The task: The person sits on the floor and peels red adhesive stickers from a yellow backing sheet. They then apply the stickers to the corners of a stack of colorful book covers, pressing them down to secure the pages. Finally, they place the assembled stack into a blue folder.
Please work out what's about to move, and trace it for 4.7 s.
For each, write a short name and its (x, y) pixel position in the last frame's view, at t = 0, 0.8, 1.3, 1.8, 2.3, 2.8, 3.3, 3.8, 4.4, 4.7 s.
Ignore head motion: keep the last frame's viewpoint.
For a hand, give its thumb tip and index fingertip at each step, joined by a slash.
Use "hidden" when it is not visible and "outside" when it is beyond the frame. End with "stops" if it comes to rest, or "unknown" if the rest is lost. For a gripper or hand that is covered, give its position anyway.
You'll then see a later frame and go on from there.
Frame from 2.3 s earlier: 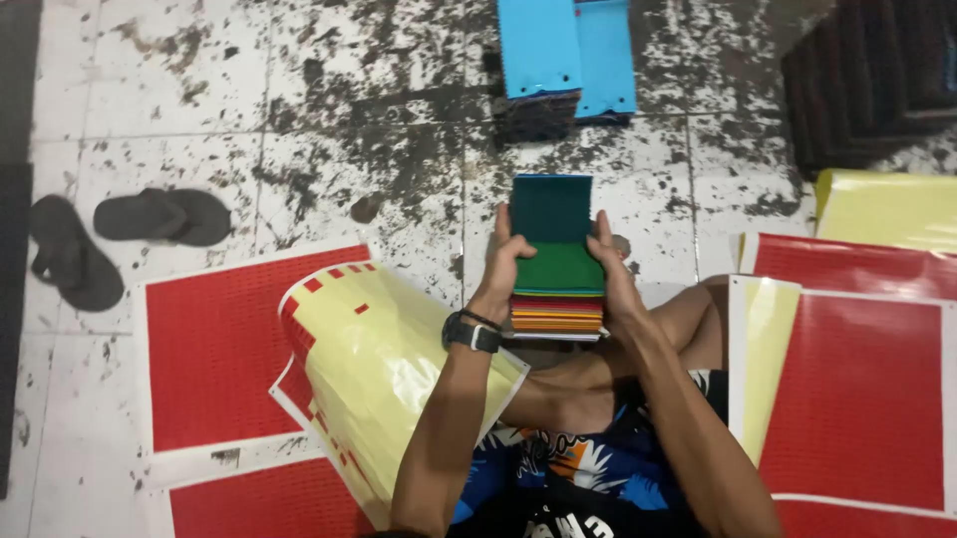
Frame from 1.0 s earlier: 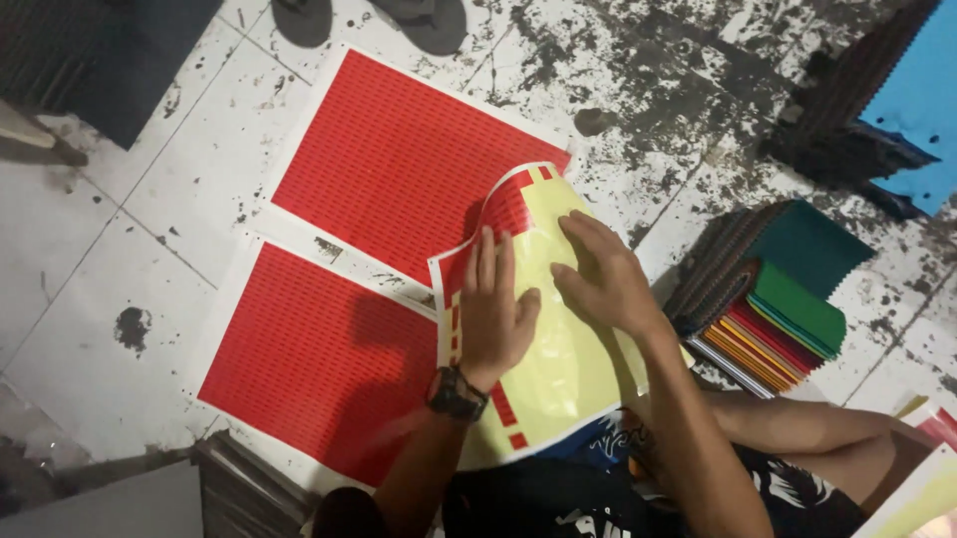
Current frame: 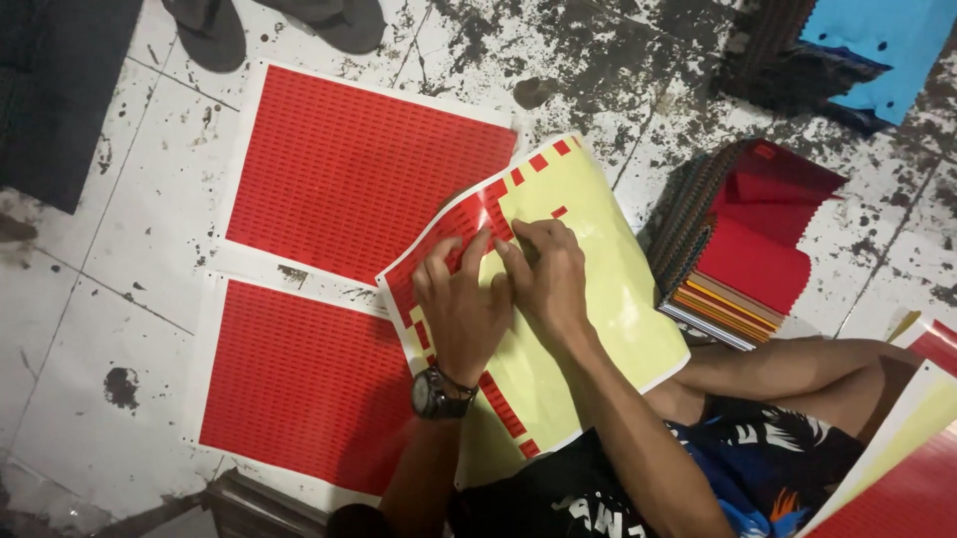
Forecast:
left hand: (496, 279)/(486, 234) (507, 266)/(484, 218) (509, 274)/(501, 229) (472, 256)/(439, 217) (490, 283)/(471, 233) (515, 263)/(499, 239) (489, 240)/(484, 236) (483, 241)/(482, 238) (499, 249)/(474, 226) (482, 230)/(431, 209)
right hand: (498, 249)/(515, 229) (508, 246)/(529, 219) (512, 250)/(528, 237) (516, 250)/(527, 240) (523, 240)/(534, 231) (529, 254)/(529, 232) (500, 241)/(522, 219) (495, 234)/(509, 234) (509, 263)/(503, 241) (488, 229)/(513, 207)

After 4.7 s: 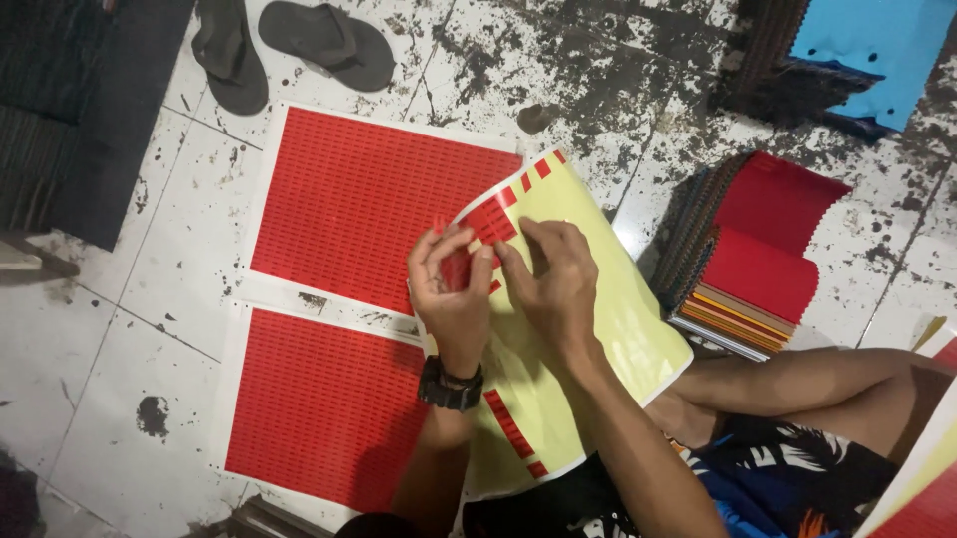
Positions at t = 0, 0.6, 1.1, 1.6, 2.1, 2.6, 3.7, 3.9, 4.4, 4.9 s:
yellow backing sheet with red stickers: (543, 324) (552, 329) (552, 328) (557, 330) (558, 326) (558, 329) (555, 330) (555, 333) (557, 306) (557, 306)
left hand: (491, 248)/(442, 229) (496, 252)/(453, 225) (503, 255)/(433, 219) (498, 240)/(434, 204) (483, 245)/(406, 212) (489, 227)/(422, 191) (471, 229)/(404, 199) (481, 232)/(414, 200) (400, 235)/(376, 210) (479, 213)/(491, 180)
right hand: (496, 246)/(520, 225) (510, 247)/(515, 247) (519, 261)/(511, 247) (500, 232)/(510, 227) (515, 255)/(519, 214) (501, 227)/(513, 222) (490, 212)/(506, 197) (496, 213)/(507, 204) (480, 260)/(496, 253) (562, 281)/(591, 227)

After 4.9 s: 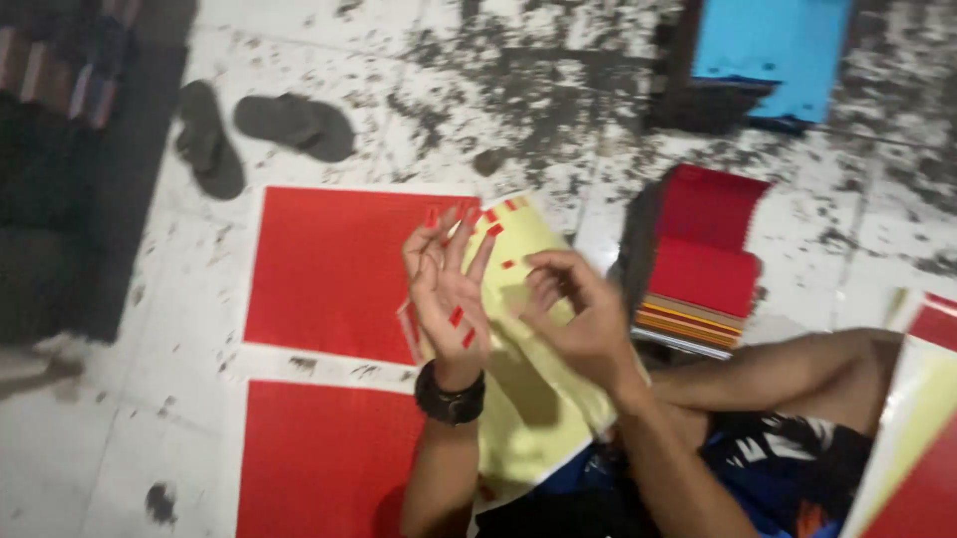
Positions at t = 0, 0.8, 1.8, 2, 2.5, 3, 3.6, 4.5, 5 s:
small red sticker: hidden hidden hidden hidden hidden (662, 208) (674, 197) (679, 177) (680, 174)
left hand: (422, 262)/(432, 230) (620, 231)/(604, 206) (617, 254)/(598, 222) (657, 292)/(636, 218) (655, 290)/(633, 212) (670, 252)/(652, 214) (660, 221)/(663, 207) (659, 214)/(668, 197) (658, 211)/(673, 182)
right hand: (513, 312)/(531, 258) (716, 208)/(720, 212) (718, 211)/(710, 196) (718, 234)/(705, 213) (687, 309)/(690, 291) (704, 195)/(705, 173) (684, 206)/(681, 202) (689, 187)/(688, 187) (682, 188)/(682, 185)

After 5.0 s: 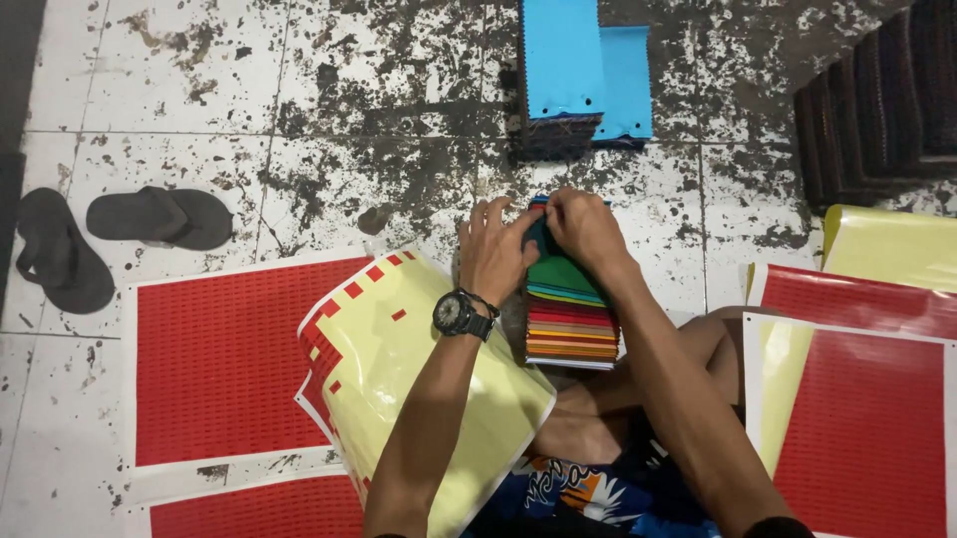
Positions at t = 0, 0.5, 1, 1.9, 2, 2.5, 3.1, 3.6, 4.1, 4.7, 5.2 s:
left hand: (528, 243)/(535, 215) (530, 243)/(526, 208) (518, 239)/(522, 189) (522, 225)/(525, 216) (518, 225)/(529, 216) (517, 220)/(536, 216) (523, 207)/(527, 183) (534, 207)/(545, 180) (510, 222)/(522, 199) (535, 224)/(536, 213) (531, 221)/(534, 215)
right hand: (548, 217)/(549, 213) (570, 205)/(572, 213) (555, 241)/(550, 236) (547, 219)/(548, 218) (549, 218)/(552, 219) (565, 216)/(565, 202) (563, 235)/(557, 222) (561, 216)/(560, 208) (546, 231)/(550, 221) (558, 230)/(558, 222) (559, 238)/(559, 233)

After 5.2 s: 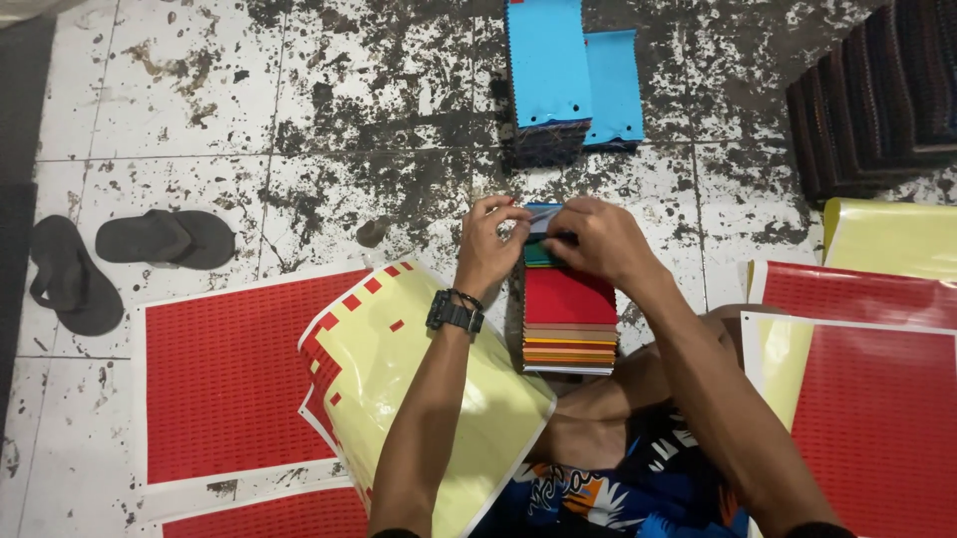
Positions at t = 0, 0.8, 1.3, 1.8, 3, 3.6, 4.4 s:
small red sticker: hidden hidden hidden hidden (537, 222) (556, 192) (531, 214)
left hand: (525, 226)/(527, 220) (522, 227)/(526, 224) (534, 235)/(539, 234) (526, 223)/(530, 223) (524, 221)/(526, 218) (533, 230)/(529, 226) (529, 237)/(533, 225)
right hand: (553, 242)/(553, 236) (550, 220)/(547, 216) (544, 213)/(538, 203) (545, 225)/(554, 202) (547, 221)/(544, 225) (561, 186)/(564, 158) (539, 215)/(538, 187)

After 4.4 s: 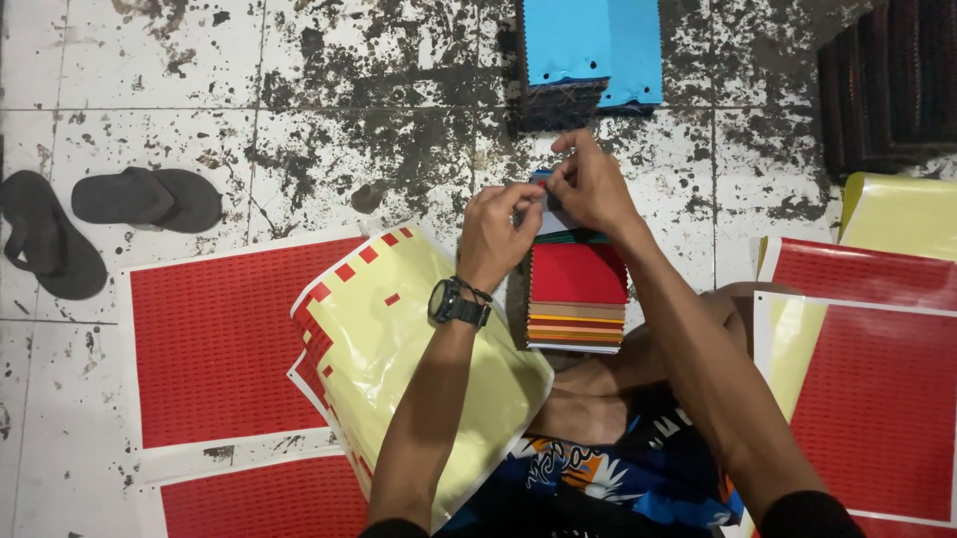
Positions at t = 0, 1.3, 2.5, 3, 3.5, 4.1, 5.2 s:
left hand: (539, 207)/(544, 195) (523, 148)/(530, 135) (532, 207)/(542, 195) (528, 196)/(540, 181) (566, 151)/(568, 141) (525, 173)/(525, 171) (522, 209)/(537, 197)
right hand: (550, 184)/(550, 152) (574, 204)/(568, 194) (547, 201)/(553, 196) (566, 191)/(579, 192) (559, 214)/(548, 206) (564, 198)/(564, 196) (564, 203)/(561, 192)

